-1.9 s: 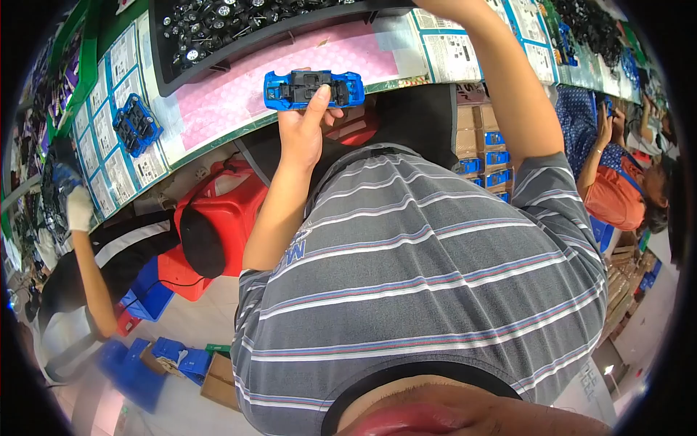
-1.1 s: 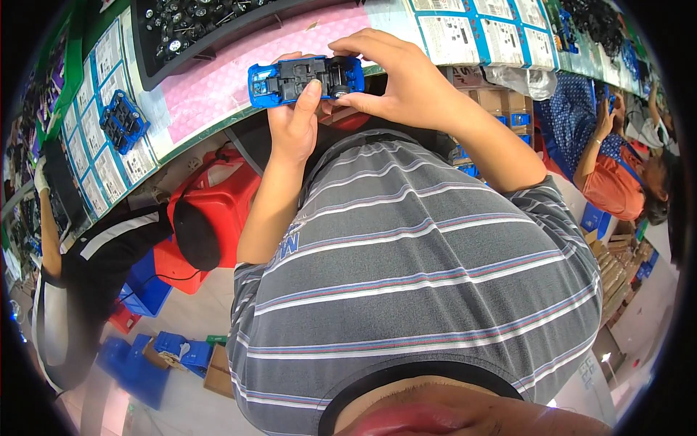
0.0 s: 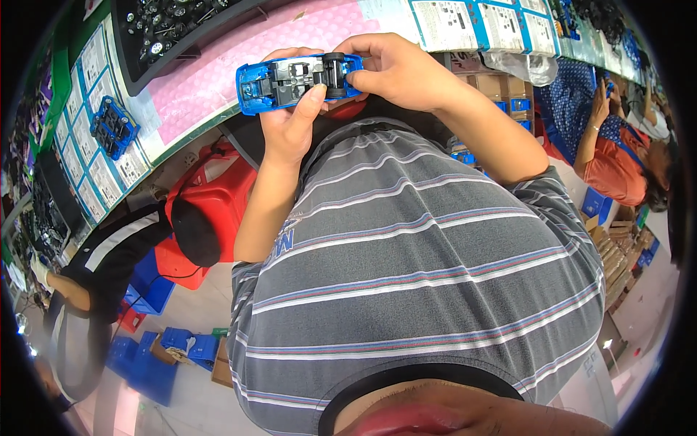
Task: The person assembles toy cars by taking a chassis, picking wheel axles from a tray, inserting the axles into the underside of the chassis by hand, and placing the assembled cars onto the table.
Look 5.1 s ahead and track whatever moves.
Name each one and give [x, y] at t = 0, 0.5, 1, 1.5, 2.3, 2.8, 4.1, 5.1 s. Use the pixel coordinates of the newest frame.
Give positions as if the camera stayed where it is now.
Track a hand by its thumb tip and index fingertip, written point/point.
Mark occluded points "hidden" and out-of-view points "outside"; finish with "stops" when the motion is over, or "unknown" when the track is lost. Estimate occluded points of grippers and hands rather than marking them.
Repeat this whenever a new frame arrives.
metal axle with black wheels: [333, 75] [337, 75] [330, 73] [319, 73] [320, 71] [336, 68] [331, 78] [343, 84]
metal axle with black wheels: hidden hidden hidden hidden hidden [318, 21] [260, 92] [265, 93]
left hand: [321, 88]/[297, 50] [321, 77]/[309, 54] [319, 78]/[304, 51] [305, 75]/[297, 57] [302, 76]/[298, 58] [327, 83]/[309, 55] [324, 95]/[301, 56] [327, 98]/[313, 59]
right hand: [355, 81]/[334, 65] [348, 79]/[333, 65] [340, 99]/[332, 50] [344, 35]/outside outside [328, 17]/[327, 4] [357, 72]/[342, 48] [357, 82]/[353, 74]

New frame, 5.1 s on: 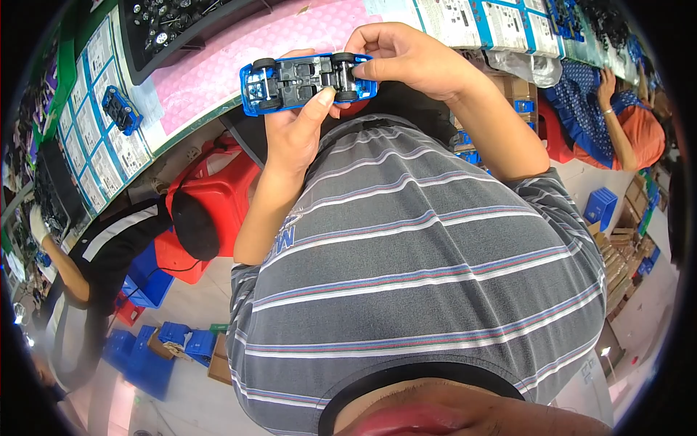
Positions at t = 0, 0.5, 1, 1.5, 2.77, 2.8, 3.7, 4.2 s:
blue toy car chassis: [308, 83] [295, 72] [193, 110] [115, 146] [113, 132] [113, 132] [113, 132] hidden
blue toy car chassis: hidden hidden [560, 9] [560, 9] [554, 14] [536, 2] [284, 68] [303, 29]
metal axle with black wheels: [344, 77] [327, 69] [214, 102] [128, 150] hidden hidden hidden hidden
metal axle with black wheels: [267, 84] [256, 73] [166, 119] [103, 143] hidden hidden hidden hidden
left hand: [328, 90]/[315, 52] [306, 77]/[307, 63] [193, 114]/[187, 101] [111, 151]/[112, 148] [256, 66]/[250, 55] [293, 58]/[286, 44] [308, 70]/[291, 45] [308, 41]/[313, 22]
right hand: [359, 76]/[355, 68] [348, 68]/[343, 62] outside outside [532, 11]/[547, 11] [520, 8]/[537, 6] outside [347, 57]/[354, 23]

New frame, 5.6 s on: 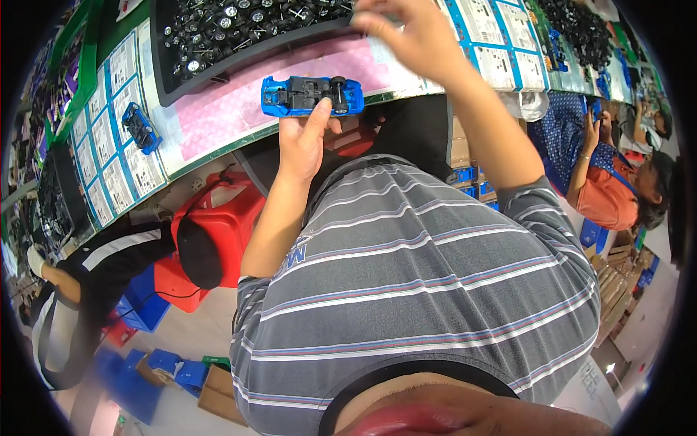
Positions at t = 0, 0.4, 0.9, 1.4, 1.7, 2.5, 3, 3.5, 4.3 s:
blue toy car chassis: [313, 96] [319, 94] [213, 143] [128, 167] [126, 149] [134, 143] hidden hidden hidden
blue toy car chassis: hidden hidden hidden hidden hidden [548, 52] [508, 50] [375, 86] [362, 103]
metal axle with black wheels: [339, 95] [287, 115] [238, 138] hidden hidden hidden hidden hidden hidden
metal axle with black wheels: [358, 15] [301, 92] [191, 149] hidden hidden hidden hidden hidden hidden
left hand: [319, 100]/[314, 81] [340, 111]/[329, 84] [217, 150]/[197, 138] [121, 172]/[125, 169] [119, 152]/[121, 155] [281, 98]/[278, 91] [337, 94]/[336, 89] [387, 91]/[380, 79] [383, 110]/[369, 94]
right hand: [362, 29]/[365, 8] [309, 113]/[299, 69] [387, 51]/[389, 42] [381, 55]/[382, 44] [430, 54]/[433, 44] [543, 58]/[552, 62] [501, 56]/[516, 53] [392, 113]/[403, 73] [392, 104]/[390, 103]

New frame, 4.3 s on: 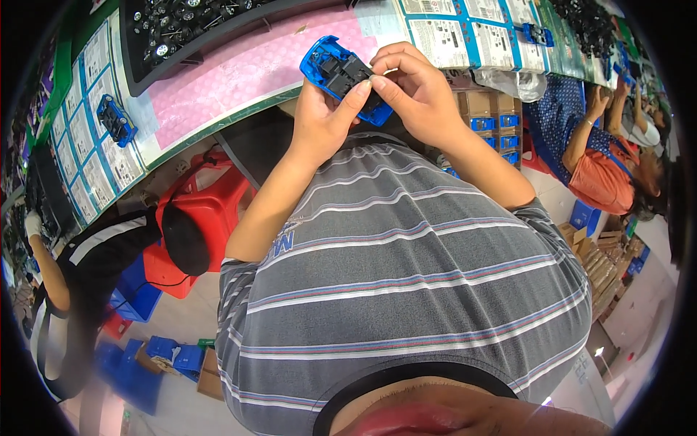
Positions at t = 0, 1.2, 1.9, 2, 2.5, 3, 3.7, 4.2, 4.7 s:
blue toy car chassis: [346, 80] [333, 77] [331, 80] [330, 80] [324, 77] [327, 81] [331, 83] [329, 86] [325, 83]
left hand: [369, 88]/[354, 70] [349, 79]/[338, 66] [355, 92]/[338, 69] [353, 93]/[337, 71] [348, 92]/[331, 70] [353, 95]/[332, 67] [356, 99]/[343, 73] [351, 107]/[340, 72] [348, 105]/[342, 76]
right hand: [380, 81]/[377, 79] [367, 85]/[354, 72] [368, 102]/[353, 81] [368, 103]/[352, 80] [371, 105]/[346, 80] [369, 110]/[350, 85] [369, 112]/[355, 89] [363, 114]/[354, 91] [366, 103]/[351, 87]

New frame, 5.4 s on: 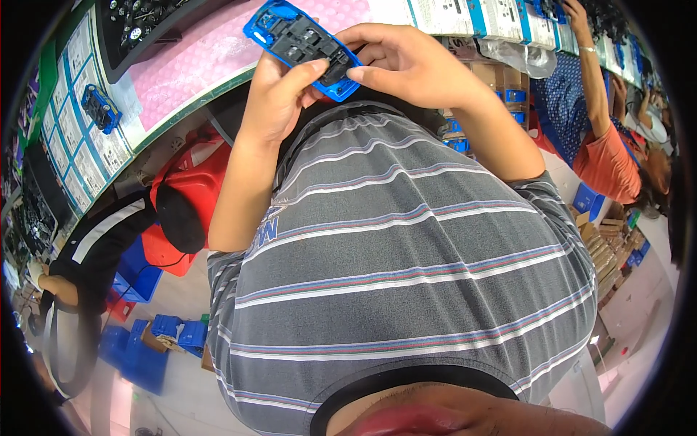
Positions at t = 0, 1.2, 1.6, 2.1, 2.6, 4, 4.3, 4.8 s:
blue toy car chassis: [303, 49] [321, 61] [322, 61] [319, 63] [319, 59] [307, 60] stops
left hand: [327, 61]/[321, 44] [324, 67]/[325, 35] [322, 62]/[326, 33] [319, 59]/[325, 27] [316, 58]/[327, 31] [321, 69]/[315, 39] stops
right hand: [358, 73]/[338, 47] [358, 88]/[325, 30] [354, 91]/[325, 32] [346, 92]/[323, 28] [346, 90]/[328, 25] [347, 95]/[321, 46] stops

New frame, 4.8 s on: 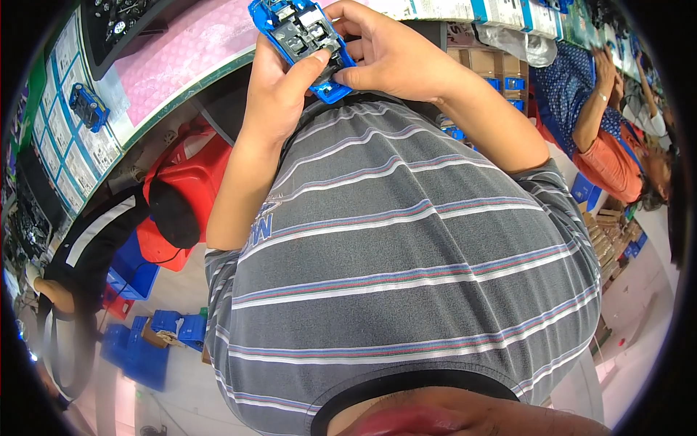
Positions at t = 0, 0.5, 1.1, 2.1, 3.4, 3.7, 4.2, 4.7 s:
blue toy car chassis: [302, 44] [299, 43] [243, 28] [268, 60] [284, 55] [279, 57] [287, 51] [253, 48]
left hand: [318, 53]/[310, 21] [318, 50]/[304, 21] [254, 30]/[251, 10] [253, 64]/[233, 39] [266, 56]/[252, 35] [262, 59]/[248, 35] [275, 53]/[256, 31] [257, 44]/[258, 14]
right hand: [346, 79]/[318, 32] [336, 76]/[311, 32] [360, 44]/[345, 14] [334, 33]/[312, 5] [352, 33]/[326, 8] [349, 33]/[322, 8] [349, 27]/outside [316, 39]/[301, 22]

